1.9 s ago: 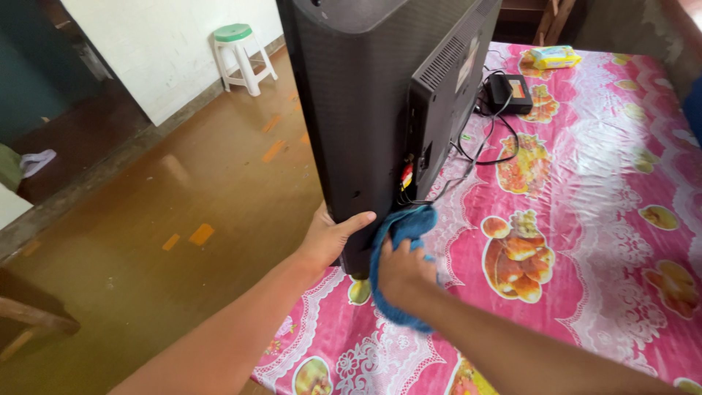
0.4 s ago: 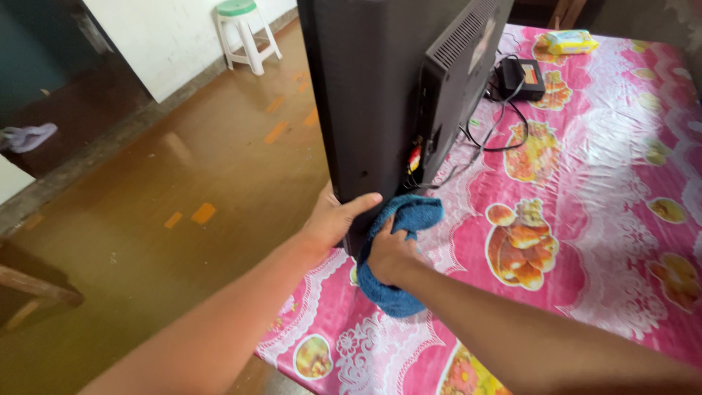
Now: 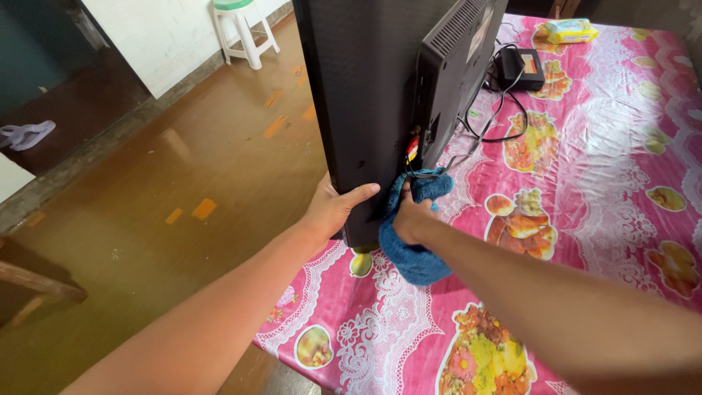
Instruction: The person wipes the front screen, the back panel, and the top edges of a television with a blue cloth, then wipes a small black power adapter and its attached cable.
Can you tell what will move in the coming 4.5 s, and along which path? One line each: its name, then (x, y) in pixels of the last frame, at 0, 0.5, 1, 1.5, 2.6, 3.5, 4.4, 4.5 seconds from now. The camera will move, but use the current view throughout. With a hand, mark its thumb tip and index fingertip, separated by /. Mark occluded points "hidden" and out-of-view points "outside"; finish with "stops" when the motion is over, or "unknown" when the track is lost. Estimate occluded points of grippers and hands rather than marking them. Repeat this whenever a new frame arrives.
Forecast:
blue cloth: (415, 233) (422, 225) (422, 222) (421, 222) (398, 229) (411, 228) (391, 233) (394, 233)
right hand: (392, 224)/(412, 179) (416, 228)/(409, 175) (410, 224)/(404, 177) (428, 227)/(408, 214) (387, 235)/(394, 188) (399, 232)/(406, 182) (403, 206)/(393, 206) (404, 203)/(389, 207)

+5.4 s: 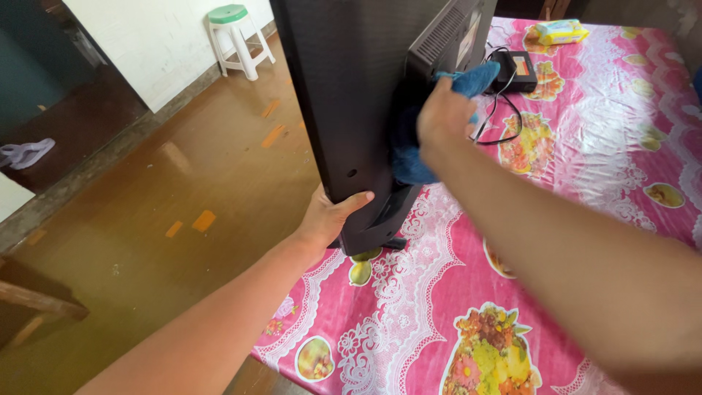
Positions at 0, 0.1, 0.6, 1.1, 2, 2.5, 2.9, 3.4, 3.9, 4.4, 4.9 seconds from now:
blue cloth: (428, 123) (419, 128) (420, 119) (408, 145) (429, 110) (426, 99) (432, 88) (427, 78) (449, 86) (445, 126) (443, 206)
left hand: (372, 195)/(366, 177) (370, 194)/(364, 176) (371, 196)/(364, 178) (369, 196)/(364, 179) (374, 200)/(366, 178) (375, 202)/(368, 179) (376, 201)/(369, 177) (375, 200)/(370, 177) (370, 200)/(363, 172) (336, 232)/(338, 185) (339, 194)/(370, 178)
right hand: (447, 78)/(449, 101) (438, 97)/(435, 103) (447, 82)/(436, 94) (435, 117)/(431, 116) (459, 65)/(457, 60) (447, 83)/(449, 72) (441, 85)/(457, 57) (418, 87)/(414, 69) (462, 51)/(453, 57) (458, 90)/(456, 92) (469, 143)/(462, 138)

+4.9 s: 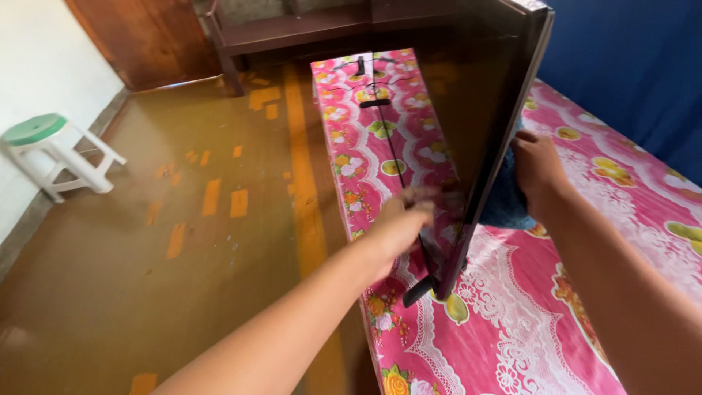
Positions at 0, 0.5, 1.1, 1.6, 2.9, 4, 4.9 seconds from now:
blue cloth: (505, 192) (510, 211) (507, 236) (345, 137) outside outside (368, 13)
left hand: (431, 220)/(435, 197) (447, 161)/(455, 139) (400, 185)/(438, 156) (349, 111)/(373, 115) outside outside outside
right hand: (507, 136)/(492, 135) (512, 169)/(492, 173) (536, 195)/(518, 196) (349, 130)/(364, 117) outside outside outside

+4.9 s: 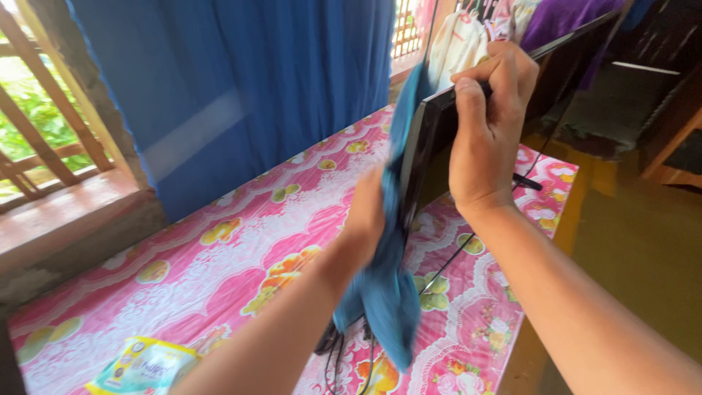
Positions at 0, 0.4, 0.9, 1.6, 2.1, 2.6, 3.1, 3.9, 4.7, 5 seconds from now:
blue cloth: (386, 258) (374, 264) (372, 314) (370, 315) (360, 291) (372, 252) (375, 255) (363, 261) (358, 280) (349, 245)
left hand: (388, 160)/(414, 159) (386, 168)/(395, 185) (375, 224)/(377, 240) (385, 223)/(372, 235) (388, 189)/(385, 210) (383, 130)/(419, 162) (356, 152)/(366, 168) (345, 150)/(361, 153) (360, 161)/(372, 169) (362, 130)/(375, 141)
right hand: (464, 82)/(464, 93) (459, 80)/(455, 92) (455, 79)/(450, 86) (464, 75)/(458, 80) (456, 75)/(453, 83) (454, 75)/(433, 83) (441, 89)/(430, 91) (393, 144)/(450, 106) (395, 176)/(429, 151) (401, 135)/(439, 122)

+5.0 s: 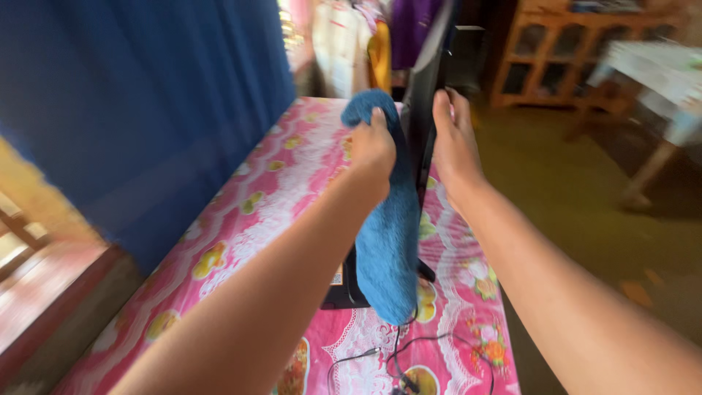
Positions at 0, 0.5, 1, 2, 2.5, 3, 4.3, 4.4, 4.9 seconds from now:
blue cloth: (388, 214) (400, 173) (394, 176) (401, 206) (400, 198) (394, 171) (392, 199) (393, 172) (398, 228)
left hand: (376, 115)/(373, 126) (401, 69)/(417, 86) (395, 141)/(407, 149) (398, 140)/(408, 146) (400, 126)/(408, 135) (394, 86)/(401, 102) (394, 115)/(389, 124) (402, 82)/(395, 82) (397, 162)/(398, 194)
right hand: (442, 100)/(444, 89) (425, 61)/(444, 48) (427, 47)/(445, 38) (419, 65)/(449, 37) stops

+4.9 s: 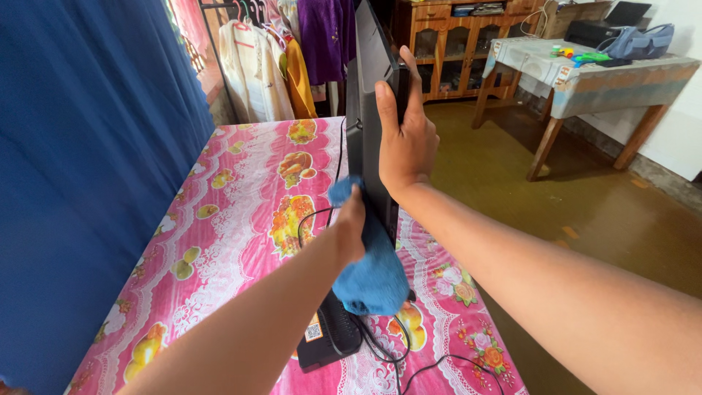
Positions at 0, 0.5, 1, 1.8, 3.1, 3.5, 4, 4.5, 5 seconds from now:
blue cloth: (371, 255) (365, 230) (360, 228) (349, 205) (349, 216) (364, 245) (357, 254) (356, 262) (366, 258)
left hand: (356, 184)/(361, 215) (352, 169)/(357, 183) (347, 154)/(359, 164) (348, 110)/(366, 116) (327, 173)/(362, 183) (352, 216)/(375, 226) (342, 224)/(364, 254) (343, 244)/(363, 267) (350, 238)/(372, 264)
right hand: (383, 85)/(408, 48) (385, 88)/(409, 53) (380, 87)/(404, 50) (384, 87)/(408, 51) (388, 90)/(413, 53) (392, 89)/(416, 54) (391, 91)/(414, 61) stops

